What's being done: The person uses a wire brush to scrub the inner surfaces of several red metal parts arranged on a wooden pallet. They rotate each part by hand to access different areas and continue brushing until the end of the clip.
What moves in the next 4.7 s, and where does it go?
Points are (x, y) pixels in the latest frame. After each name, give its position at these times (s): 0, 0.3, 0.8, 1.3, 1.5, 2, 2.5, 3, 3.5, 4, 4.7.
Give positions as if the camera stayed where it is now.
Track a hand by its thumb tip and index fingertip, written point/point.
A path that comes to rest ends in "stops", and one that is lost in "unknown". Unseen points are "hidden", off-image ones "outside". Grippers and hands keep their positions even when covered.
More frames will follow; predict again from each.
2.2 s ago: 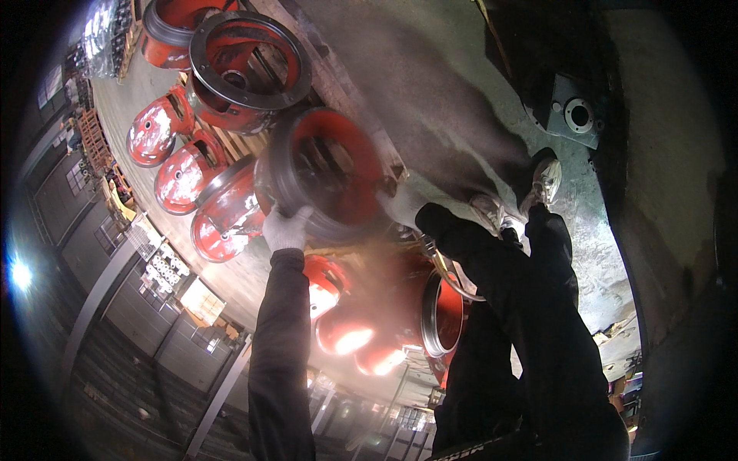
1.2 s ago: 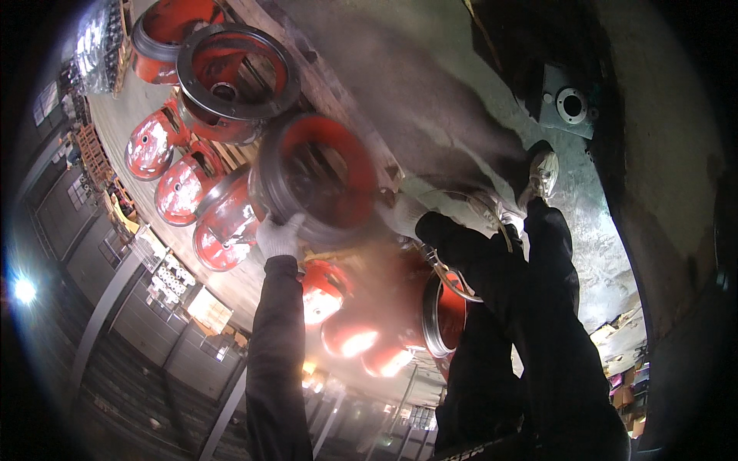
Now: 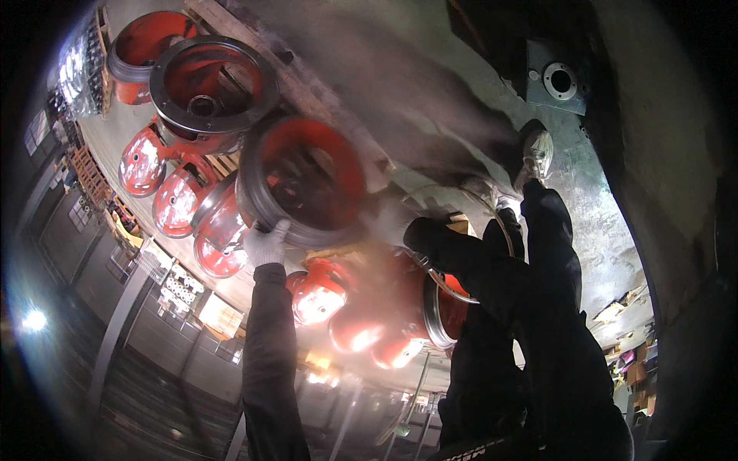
air blow gun with long thin nozzle and hose: (370, 212) (373, 217) (367, 218) (366, 218) (366, 220) (365, 218) (356, 213) (354, 209) (349, 198) (358, 196) (298, 63)
left hand: (285, 219)/(272, 217) (285, 223)/(272, 217) (285, 221)/(272, 216) (285, 222)/(274, 217) (286, 222)/(273, 216) (285, 222)/(273, 217) (286, 219)/(274, 216) (285, 222)/(270, 218) (288, 225)/(274, 217) (292, 223)/(277, 216) (312, 216)/(286, 216)
right hand: (362, 214)/(367, 209) (362, 222)/(367, 214) (358, 218)/(363, 214) (359, 221)/(361, 216) (358, 223)/(361, 217) (356, 216)/(363, 221) (347, 212)/(361, 221) (345, 214)/(360, 216) (339, 201)/(351, 203) (347, 191)/(354, 183) (287, 74)/(319, 86)

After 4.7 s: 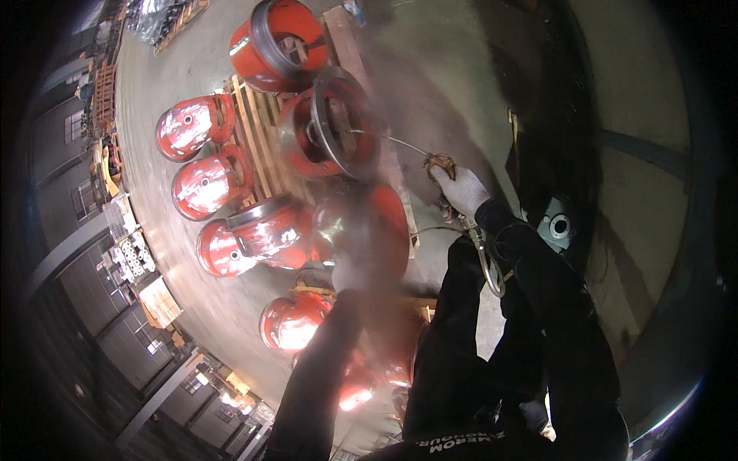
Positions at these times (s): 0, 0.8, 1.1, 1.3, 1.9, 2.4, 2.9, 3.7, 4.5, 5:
air blow gun with long thin nozzle and hose: (439, 167) (395, 158) (396, 152) (400, 141) (394, 139) (398, 136) (400, 133) (405, 136) (413, 142) (413, 153)
left hand: (374, 264)/(346, 256) (311, 164)/(280, 131) stops
right hand: (434, 173)/(441, 188) (387, 158)/(393, 171) (388, 154)/(397, 168) (394, 142)/(402, 159) (386, 139)/(392, 157) (391, 136)/(400, 151) (393, 137)/(396, 144) (402, 139)/(408, 152) (409, 145)/(413, 154) (408, 151)/(413, 164)

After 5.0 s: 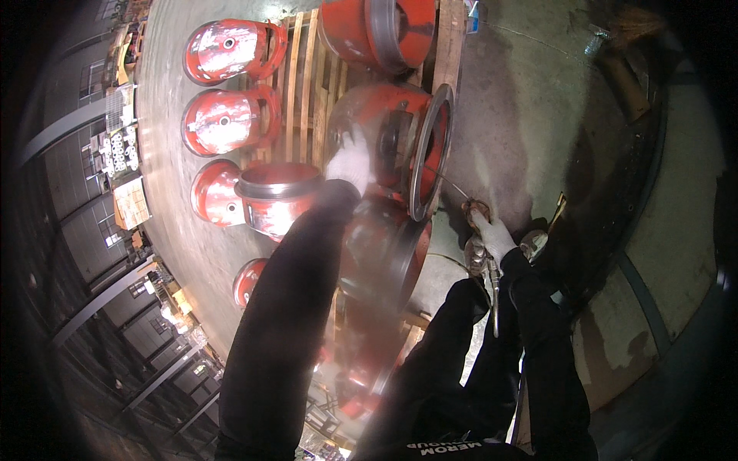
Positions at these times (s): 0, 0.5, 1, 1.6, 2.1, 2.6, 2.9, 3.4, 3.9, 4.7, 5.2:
air blow gun with long thin nozzle and hose: (476, 212) (477, 218) (475, 220) (477, 217) (483, 207) (558, 196) (519, 83) (489, 63) (425, 53) (419, 53) (423, 46)
left hand: (368, 177)/(351, 125) (367, 174)/(351, 125) (367, 174)/(352, 124) (368, 175)/(352, 125) (367, 176)/(352, 126) (371, 180)/(354, 129) (368, 178)/(345, 127) (368, 25)/outside (346, 26)/(341, 14) stops
right hand: (474, 210)/(470, 220) (474, 220)/(471, 228) (473, 224)/(470, 227) (474, 220)/(470, 226) (477, 210)/(472, 221) (542, 195)/(536, 200) (514, 83)/(511, 92) (477, 59)/(473, 76) (424, 45)/(420, 59) (416, 47)/(413, 65) (420, 39)/(420, 62)

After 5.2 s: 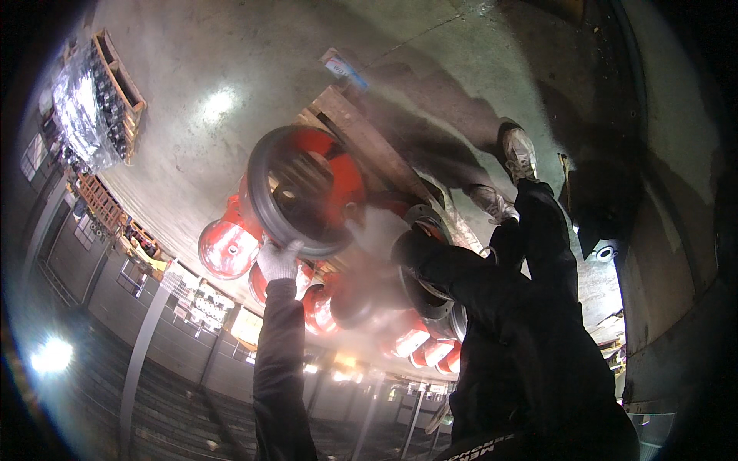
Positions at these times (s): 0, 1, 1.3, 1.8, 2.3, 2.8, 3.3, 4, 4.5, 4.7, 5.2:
air blow gun with long thin nozzle and hose: (354, 213) (354, 205) (353, 203) (352, 201) (363, 199) (357, 198) (366, 201) (372, 209) (371, 213) (369, 212) (369, 206)
right hand: (348, 221)/(365, 223) (347, 210)/(362, 209) (345, 209)/(360, 206) (345, 207)/(360, 205) (355, 204)/(369, 204) (348, 203)/(362, 204) (352, 204)/(369, 199) (359, 211)/(373, 213) (364, 213)/(368, 218) (362, 213)/(369, 219) (358, 210)/(376, 211)

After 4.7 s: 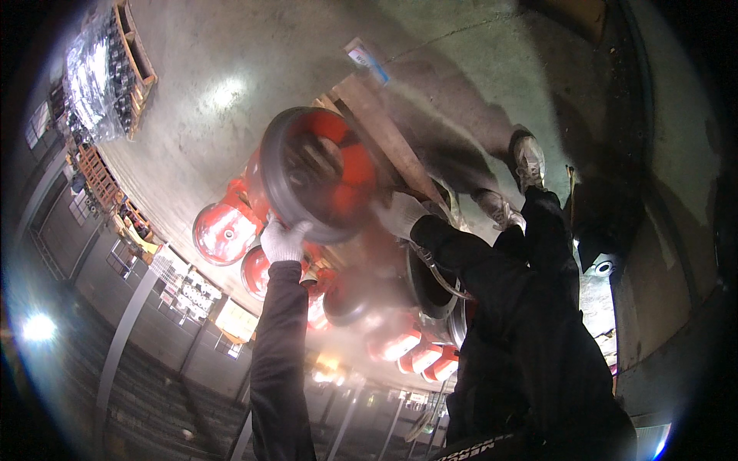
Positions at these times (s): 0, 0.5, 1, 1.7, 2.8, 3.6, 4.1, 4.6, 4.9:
air blow gun with long thin nozzle and hose: (379, 202) (380, 197) (384, 208) (380, 213) (372, 213) (372, 209) (365, 204) (400, 140) (465, 149)
left hand: (308, 224)/(284, 211) (306, 224)/(284, 211) (306, 225)/(287, 209) (303, 225)/(286, 210) (302, 228)/(286, 210) (301, 226)/(287, 212) (306, 225)/(286, 212) (323, 207)/(293, 202) (313, 203)/(283, 210)
right hand: (373, 202)/(378, 210) (369, 199)/(386, 203) (373, 214)/(387, 214) (376, 213)/(377, 219) (370, 222)/(373, 220) (364, 216)/(376, 217) (362, 201)/(374, 200) (394, 154)/(409, 158) (454, 169)/(463, 172)

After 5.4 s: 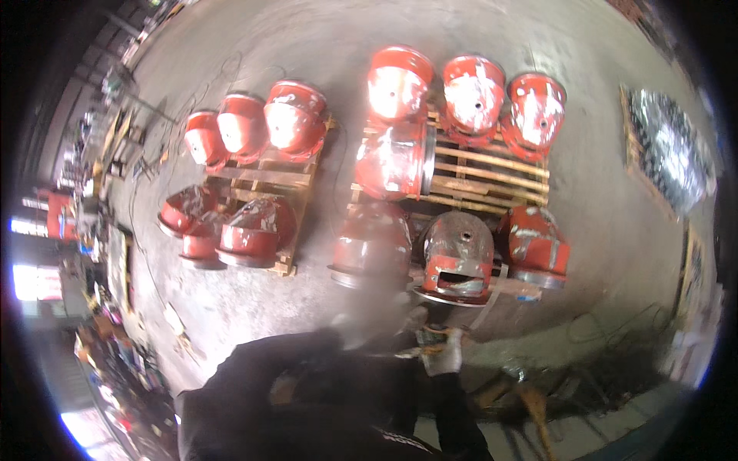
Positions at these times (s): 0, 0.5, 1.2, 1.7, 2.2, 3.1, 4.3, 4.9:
air blow gun with long thin nozzle and hose: (431, 341) (302, 291) (265, 92) (197, 109) (165, 121) (84, 219) (108, 205) (136, 128)
left hand: (382, 326)/(381, 304) (264, 325)/(257, 312) (204, 331)/(207, 329) (210, 368)/(213, 369) (194, 362)/(192, 358) (130, 313)/(133, 312) (112, 204)/(113, 201) (142, 125)/(144, 119)
right hand: (455, 330)/(442, 330) (321, 262)/(318, 267) (236, 74)/(256, 71) unknown

